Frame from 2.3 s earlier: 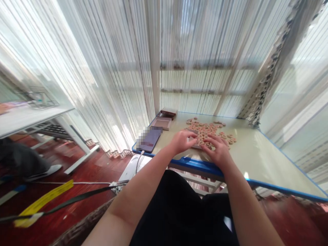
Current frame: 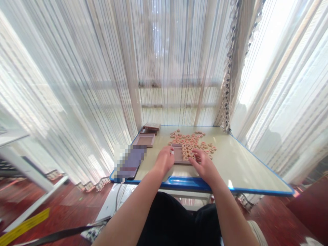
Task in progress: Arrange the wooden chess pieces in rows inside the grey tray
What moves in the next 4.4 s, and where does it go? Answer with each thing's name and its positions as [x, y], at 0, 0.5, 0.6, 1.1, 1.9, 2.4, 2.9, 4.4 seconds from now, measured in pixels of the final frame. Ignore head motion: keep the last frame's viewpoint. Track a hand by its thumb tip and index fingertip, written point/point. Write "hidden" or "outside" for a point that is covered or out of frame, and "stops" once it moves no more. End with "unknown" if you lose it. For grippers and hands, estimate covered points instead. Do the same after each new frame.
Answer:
left hand: [169, 154]/[174, 150] [172, 155]/[175, 152] [172, 155]/[175, 152] [164, 141]/[167, 138] [180, 139]/[183, 139] [173, 140]/[175, 143] [173, 138]/[176, 139] [181, 137]/[183, 137]
right hand: [191, 158]/[192, 151] [199, 156]/[195, 153] [200, 156]/[196, 153] [202, 154]/[197, 147] [190, 137]/[187, 138] [193, 141]/[191, 142] [193, 142]/[189, 143] [191, 143]/[188, 139]

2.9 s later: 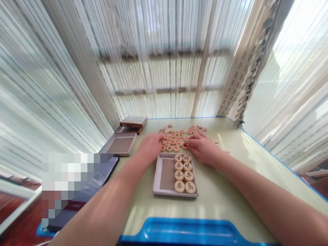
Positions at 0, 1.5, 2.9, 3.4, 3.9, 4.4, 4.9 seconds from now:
left hand: [160, 140]/[165, 140] [171, 139]/[174, 137] [171, 137]/[169, 145] [166, 131]/[167, 141] [168, 135]/[167, 146] [159, 140]/[161, 143] [161, 143]/[165, 143]
right hand: [189, 145]/[184, 146] [186, 148]/[182, 140] [189, 143]/[186, 139] [194, 142]/[189, 139] [194, 141]/[189, 140] [193, 141]/[189, 140] [190, 143]/[188, 143]

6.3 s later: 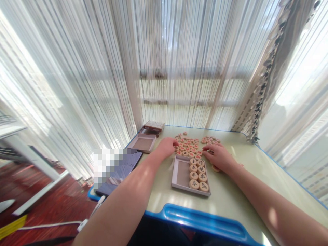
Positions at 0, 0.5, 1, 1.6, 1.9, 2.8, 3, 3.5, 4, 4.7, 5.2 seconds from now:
left hand: [172, 148]/[178, 146] [178, 149]/[178, 148] [179, 144]/[180, 143] [170, 143]/[175, 142] [170, 144]/[175, 143] [171, 145]/[176, 144] [169, 145]/[174, 142] [170, 145]/[177, 144] [172, 143]/[176, 135] [174, 139]/[177, 134] [182, 136]/[186, 134]
right hand: [204, 151]/[203, 150] [204, 151]/[202, 149] [205, 150]/[203, 149] [204, 150]/[203, 149] [204, 150]/[204, 151] [204, 150]/[203, 151] [204, 150]/[203, 148] [210, 146]/[213, 142] [217, 147]/[216, 145] [217, 145]/[215, 143] [206, 146]/[203, 143]

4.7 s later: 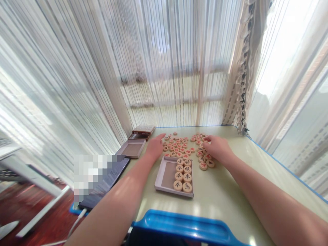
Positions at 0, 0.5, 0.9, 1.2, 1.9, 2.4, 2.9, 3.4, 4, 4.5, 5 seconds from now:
left hand: [161, 141]/[166, 135] [170, 137]/[175, 135] [173, 138]/[176, 138] [175, 138]/[176, 135] [173, 137]/[175, 136] [176, 134]/[177, 136] [175, 137]/[179, 138] [180, 134]/[178, 137] [172, 143]/[173, 142] [166, 145]/[171, 145] [165, 157]/[165, 160]
right hand: [205, 142]/[205, 140] [192, 144]/[190, 142] [198, 140]/[195, 141] [215, 131]/[215, 122] [226, 134]/[221, 132] [205, 136]/[205, 133] [200, 138]/[200, 133] [204, 136]/[203, 138] [188, 150]/[185, 150] [181, 148]/[178, 147] [186, 145]/[185, 148]

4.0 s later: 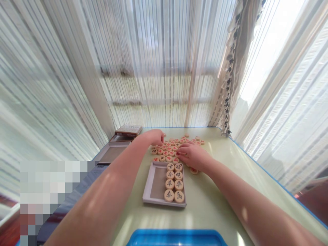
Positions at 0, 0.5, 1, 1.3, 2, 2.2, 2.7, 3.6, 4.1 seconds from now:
wooden chess piece with red character: hidden hidden hidden [183, 147] [162, 171] [161, 173] [160, 173] stops
left hand: [161, 146]/[162, 145] [155, 148]/[160, 148] [154, 162]/[154, 165] [151, 164]/[152, 166] [155, 169]/[155, 171] [156, 170]/[154, 170] [155, 170]/[155, 170] [155, 168]/[154, 168] [156, 141]/[158, 139]
right hand: [178, 154]/[175, 153] [172, 152]/[168, 151] [176, 148]/[175, 150] [182, 147]/[183, 149] [160, 174]/[162, 172] [157, 180]/[161, 176] [157, 177]/[162, 176] [157, 174]/[159, 172] [184, 142]/[183, 138]

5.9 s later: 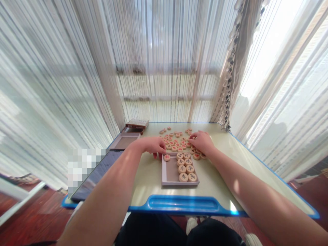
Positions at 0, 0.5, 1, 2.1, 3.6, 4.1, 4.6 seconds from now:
wooden chess piece with red character: hidden [192, 139] [191, 139] [167, 163] stops
left hand: [166, 154]/[163, 156] [163, 153]/[160, 155] [164, 153]/[161, 157] [161, 149]/[158, 153] stops
right hand: [189, 139]/[190, 139] [190, 139]/[191, 139] [190, 138]/[193, 139] [166, 161]/[165, 160] [168, 160]/[167, 162] [169, 160]/[165, 161] [169, 160]/[164, 160]

